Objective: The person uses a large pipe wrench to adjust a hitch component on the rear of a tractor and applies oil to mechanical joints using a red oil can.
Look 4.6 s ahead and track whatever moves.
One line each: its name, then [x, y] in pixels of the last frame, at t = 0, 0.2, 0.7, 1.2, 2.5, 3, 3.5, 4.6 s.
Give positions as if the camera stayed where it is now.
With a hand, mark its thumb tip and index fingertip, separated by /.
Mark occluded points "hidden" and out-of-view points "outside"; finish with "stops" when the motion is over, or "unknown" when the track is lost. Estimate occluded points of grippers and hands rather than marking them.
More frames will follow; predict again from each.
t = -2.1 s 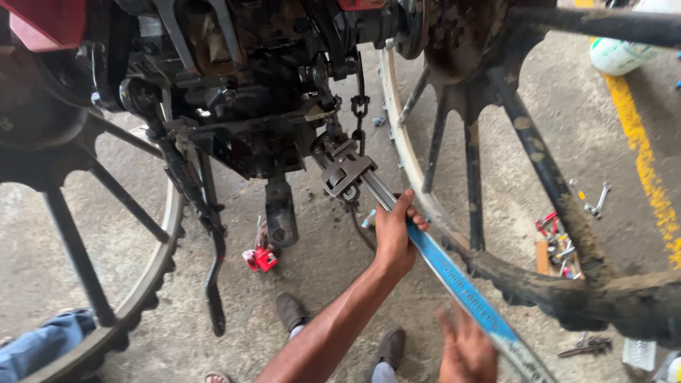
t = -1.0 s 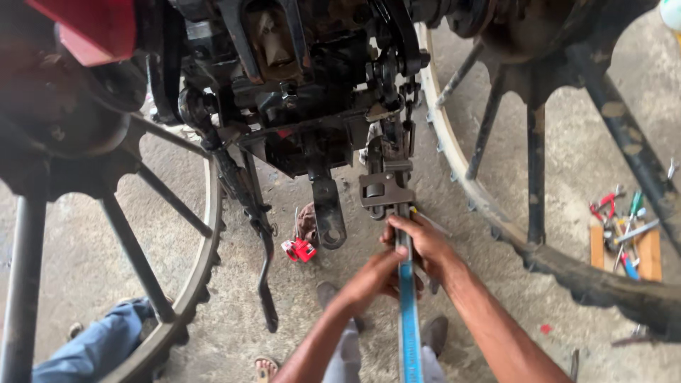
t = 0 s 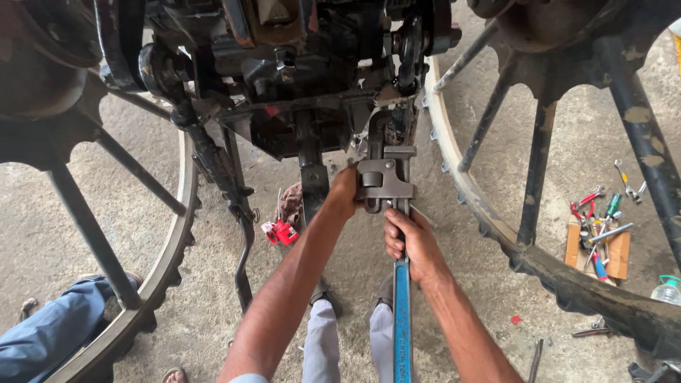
large pipe wrench with blue handle: [401, 264] [400, 263] [389, 264] [374, 262] [349, 252] [346, 251] [346, 250] [378, 258]
left hand: [359, 163]/[374, 170] [361, 164]/[378, 171] [361, 160]/[377, 169] [361, 157]/[372, 166] [363, 150]/[373, 158] [359, 150]/[372, 158] [361, 150]/[370, 158] [364, 141]/[373, 154]
right hand: [392, 213]/[391, 217] [391, 213]/[388, 216] [385, 210]/[385, 216] [378, 208]/[379, 214] [366, 197]/[365, 204] [367, 193]/[365, 199] [366, 191]/[361, 198] [381, 225]/[374, 221]

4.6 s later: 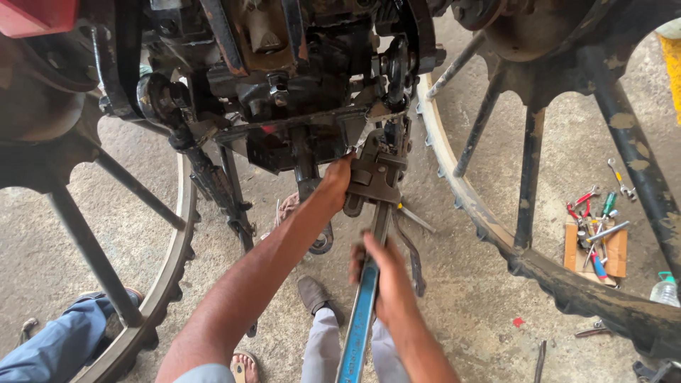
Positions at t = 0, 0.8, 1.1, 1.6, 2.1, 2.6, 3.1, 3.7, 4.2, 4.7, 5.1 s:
large pipe wrench with blue handle: [369, 268] [423, 263] [494, 232] [518, 224] [562, 169] [588, 155] [594, 126] [587, 53] [554, 77] [537, 118] [501, 137]
left hand: [353, 151]/[362, 164] [375, 154]/[384, 167] [402, 161]/[403, 168] [403, 159]/[406, 166] [417, 147]/[428, 143] [438, 154]/[453, 162] [451, 157]/[463, 169] [475, 131]/[480, 127] [455, 136]/[461, 134] [461, 162]/[448, 157] [441, 247]/[439, 241]
right hand: [368, 237]/[362, 232] [436, 302]/[423, 293] [538, 252]/[511, 255] [679, 299]/[677, 274] outside outside outside outside outside outside [661, 122]/[656, 149]

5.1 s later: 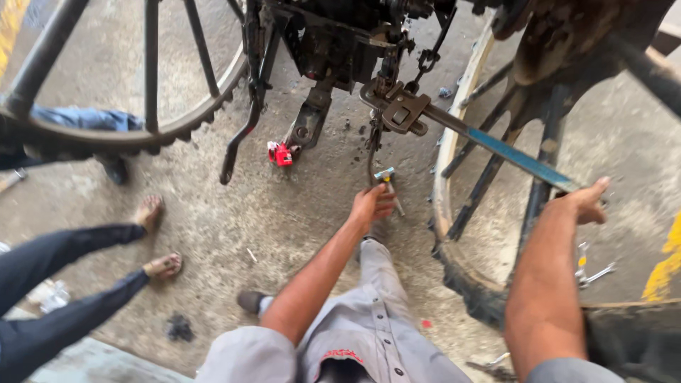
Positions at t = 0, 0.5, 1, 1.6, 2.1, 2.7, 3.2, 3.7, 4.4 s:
large pipe wrench with blue handle: [481, 138] [463, 120] hidden hidden hidden [430, 114] stops
red oil can: [281, 154] [281, 154] [281, 154] [281, 154] [296, 164] [296, 196] [357, 142] [356, 118] [354, 107]
brown rag: [312, 147] [312, 147] [312, 147] [302, 192] [290, 198] [314, 205] [386, 118] [415, 71] hidden
left hand: [382, 186]/[386, 187] [299, 214]/[305, 215] [280, 176]/[284, 179] [291, 157]/[294, 162] [282, 166]/[280, 171] [302, 166]/[293, 173] [368, 74]/[371, 93] [377, 80]/[383, 79] [368, 77]/[374, 73]
right hand: [607, 178]/[597, 206] [518, 161]/[528, 172] [300, 152]/[304, 141] [287, 170]/[283, 165] [289, 151]/[292, 148] [295, 185]/[295, 184] [353, 156]/[370, 141] [370, 123]/[379, 114] [362, 108]/[372, 101]

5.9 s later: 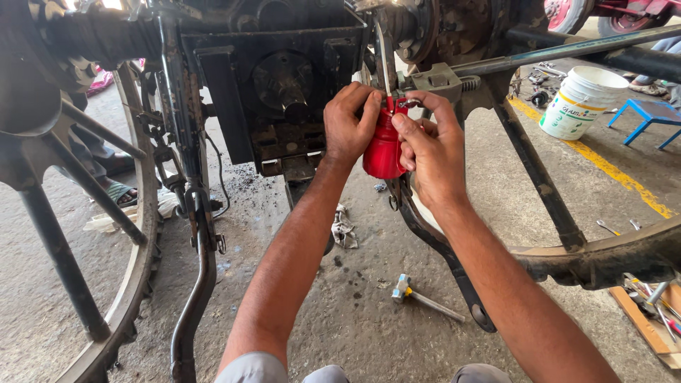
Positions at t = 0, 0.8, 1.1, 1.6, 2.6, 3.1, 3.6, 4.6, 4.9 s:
large pipe wrench with blue handle: [553, 54] [553, 54] [553, 54] [553, 54] [553, 54] [553, 54] [553, 54] [553, 54] outside
red oil can: [386, 147] [401, 176] [412, 266] [401, 263] [400, 261] [360, 314] [307, 363] [305, 322] [305, 322]
brown rag: hidden hidden hidden hidden hidden hidden hidden [379, 114] [409, 86]
left hand: [376, 92]/[379, 93] [360, 90]/[362, 98] [356, 92]/[353, 101] [353, 100]/[356, 102] [353, 101]/[356, 102] unknown
right hand: [398, 120]/[409, 99] [440, 158]/[451, 130] [449, 251]/[454, 228] [425, 245]/[428, 231] [419, 248]/[424, 233] [356, 293]/[358, 281] [305, 365]/[300, 351] [617, 110]/[598, 123] outside

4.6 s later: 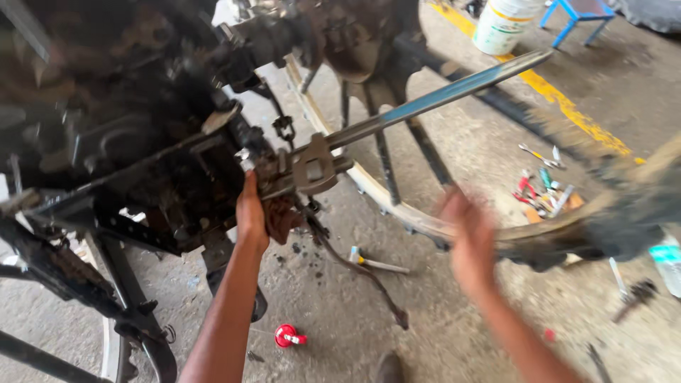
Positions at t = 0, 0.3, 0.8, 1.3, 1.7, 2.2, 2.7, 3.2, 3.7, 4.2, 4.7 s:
large pipe wrench with blue handle: [410, 111] [439, 116] [418, 68] [393, 64] [387, 59] [403, 96] [411, 134] [404, 201] [370, 280] [314, 318] [317, 323]
brown rag: [281, 217] [297, 203] [311, 184] [309, 172] [316, 179] [382, 159] [359, 161] [346, 208] [317, 258] [262, 274] [237, 298]
left hand: [248, 173]/[269, 174] [264, 154]/[289, 160] [268, 134]/[291, 143] [264, 141]/[290, 145] [263, 146]/[288, 149] [328, 143]/[360, 142] [310, 151]/[333, 130] [298, 182]/[328, 158] [287, 212]/[327, 209] [257, 219]/[297, 231] [217, 249]/[263, 261]
right hand: [455, 212]/[447, 214] [627, 24]/[620, 28] outside outside outside outside [643, 33]/[615, 32] [626, 173]/[588, 175] [413, 322]/[398, 331] outside [257, 374]/[259, 380]

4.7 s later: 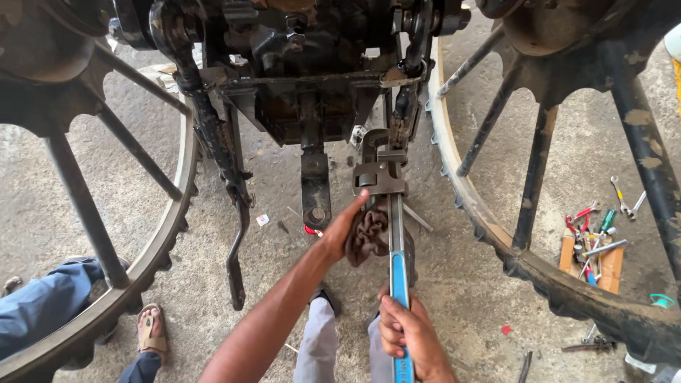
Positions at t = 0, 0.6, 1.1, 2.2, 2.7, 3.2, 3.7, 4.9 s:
large pipe wrench with blue handle: [398, 264] [356, 262] [302, 235] [323, 291] [335, 281] [339, 258] [310, 245] [309, 234]
brown rag: [368, 234] [352, 252] [308, 220] [329, 281] [343, 271] [344, 251] [316, 238] [318, 227]
left hand: [368, 194]/[391, 214] [386, 220]/[376, 224] [346, 205]/[338, 209] [345, 251]/[339, 257] [360, 242]/[353, 249] [366, 220]/[362, 225] [350, 217]/[342, 220] [346, 211]/[337, 213]
right hand: [385, 299]/[379, 299] [335, 287]/[334, 285] [340, 233]/[328, 231] [336, 178]/[333, 181] [349, 170]/[347, 174] [362, 151]/[365, 152] [361, 148]/[356, 148] [360, 156]/[358, 150]

